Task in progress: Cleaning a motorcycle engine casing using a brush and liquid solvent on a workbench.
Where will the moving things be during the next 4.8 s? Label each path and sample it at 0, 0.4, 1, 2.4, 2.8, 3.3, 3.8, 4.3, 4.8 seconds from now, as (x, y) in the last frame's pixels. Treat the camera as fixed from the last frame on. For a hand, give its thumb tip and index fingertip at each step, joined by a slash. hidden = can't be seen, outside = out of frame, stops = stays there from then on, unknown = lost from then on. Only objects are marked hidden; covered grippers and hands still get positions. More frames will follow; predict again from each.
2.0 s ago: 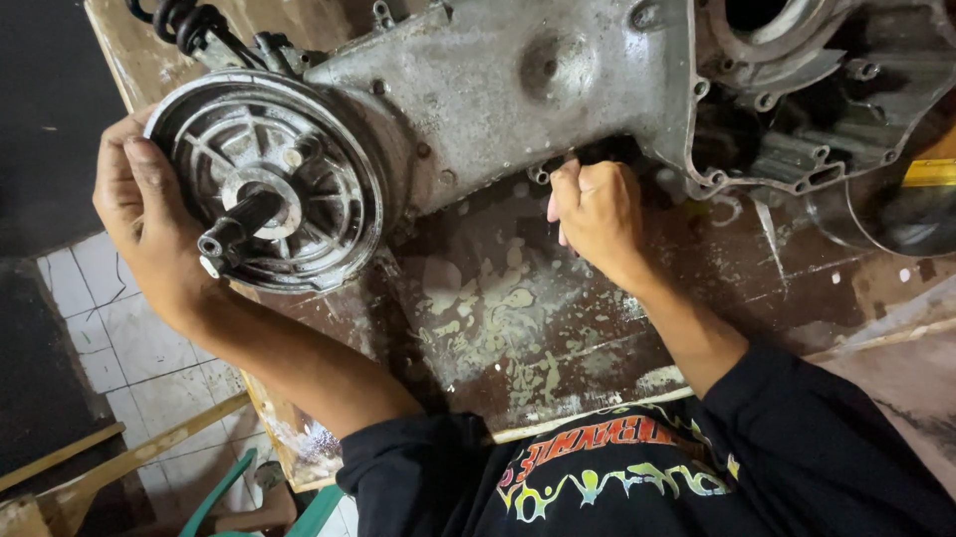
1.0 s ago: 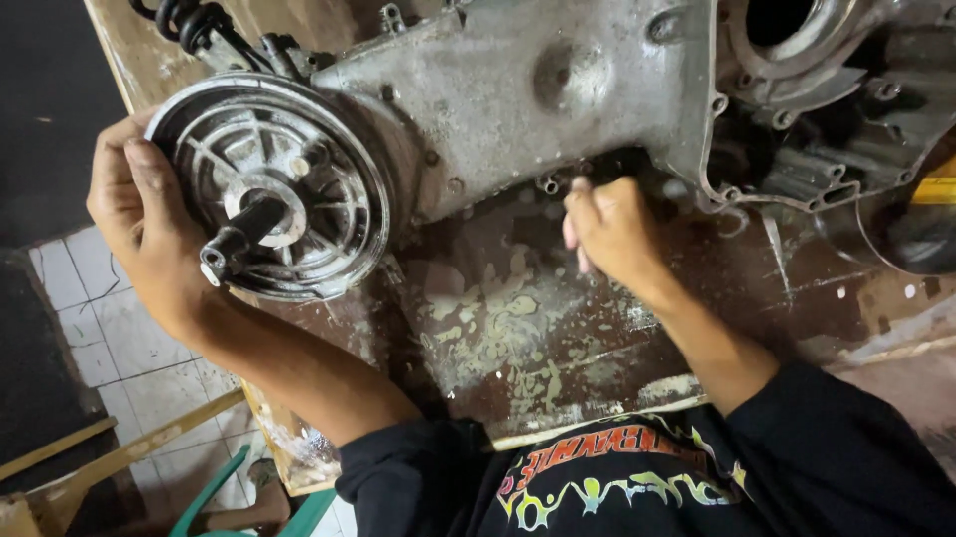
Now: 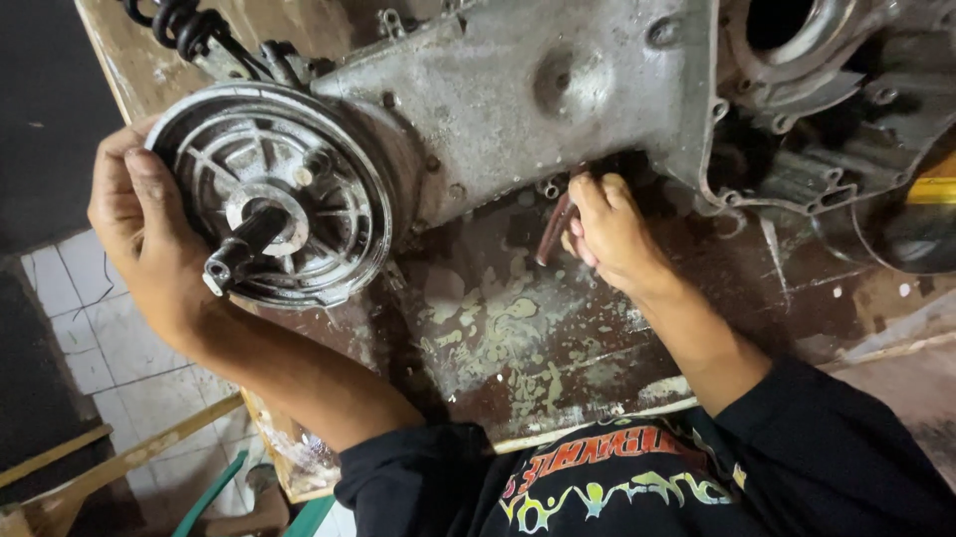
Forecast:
small reddish-brown scrubbing brush: (557, 224) (565, 224) (590, 231) (600, 182) (595, 182) (601, 185) (595, 176) (586, 177) (598, 177)
right hand: (576, 179)/(575, 210) (590, 178)/(580, 226) (584, 229)/(580, 252) (606, 180)/(603, 168) (599, 174)/(595, 157) (603, 187)/(604, 163) (600, 180)/(598, 158) (596, 182)/(581, 157) (605, 182)/(600, 159)

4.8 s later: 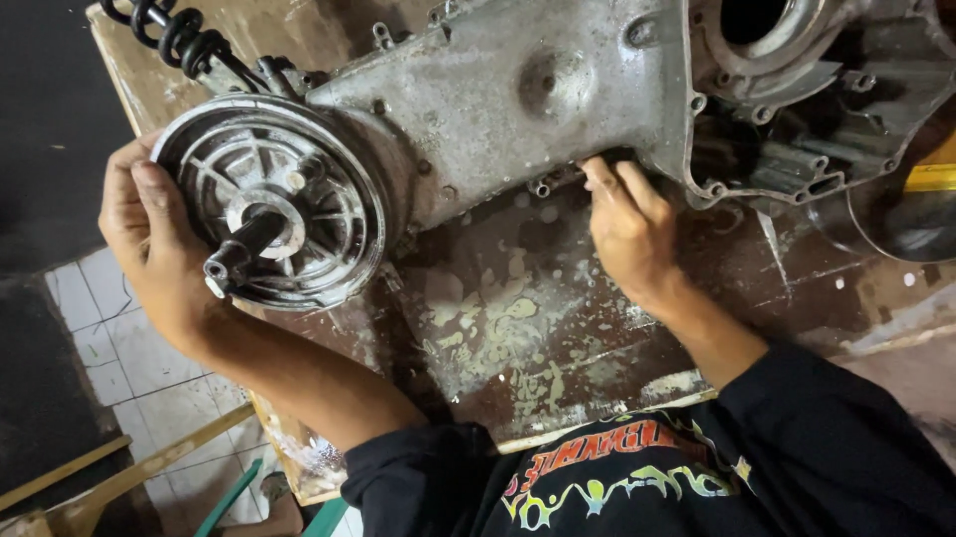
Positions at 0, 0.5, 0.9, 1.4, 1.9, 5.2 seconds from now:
small reddish-brown scrubbing brush: (589, 175) (598, 185) (588, 177) (577, 179) (564, 182) (921, 280)
right hand: (596, 179)/(590, 157) (610, 187)/(601, 166) (591, 185)/(586, 156) (583, 198)/(562, 180) (574, 191)/(569, 168) (906, 288)/(920, 248)

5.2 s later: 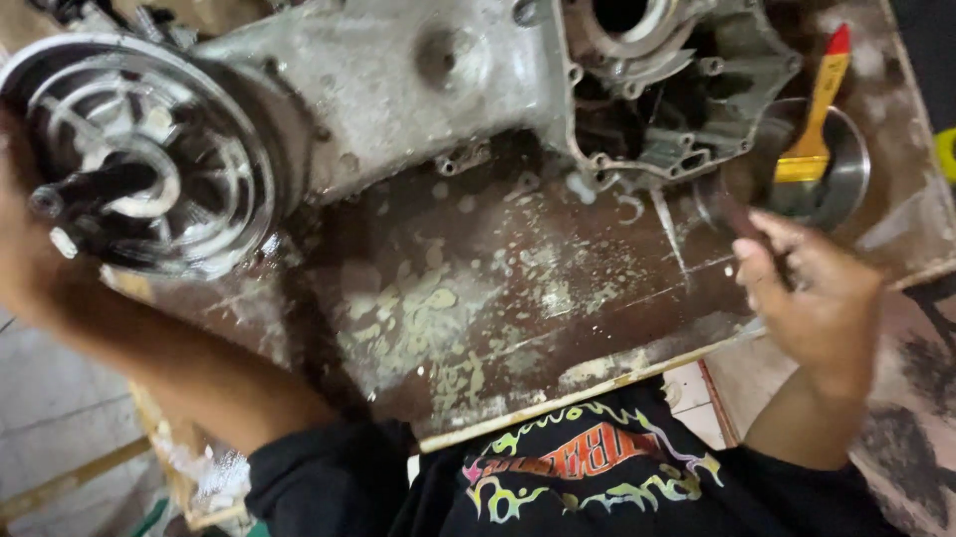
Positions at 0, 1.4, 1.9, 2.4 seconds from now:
small reddish-brown scrubbing brush: (754, 239) (626, 177) (613, 186) (573, 229)
right hand: (745, 247)/(748, 211) (604, 194)/(600, 155) (602, 201)/(593, 164) (578, 237)/(592, 229)

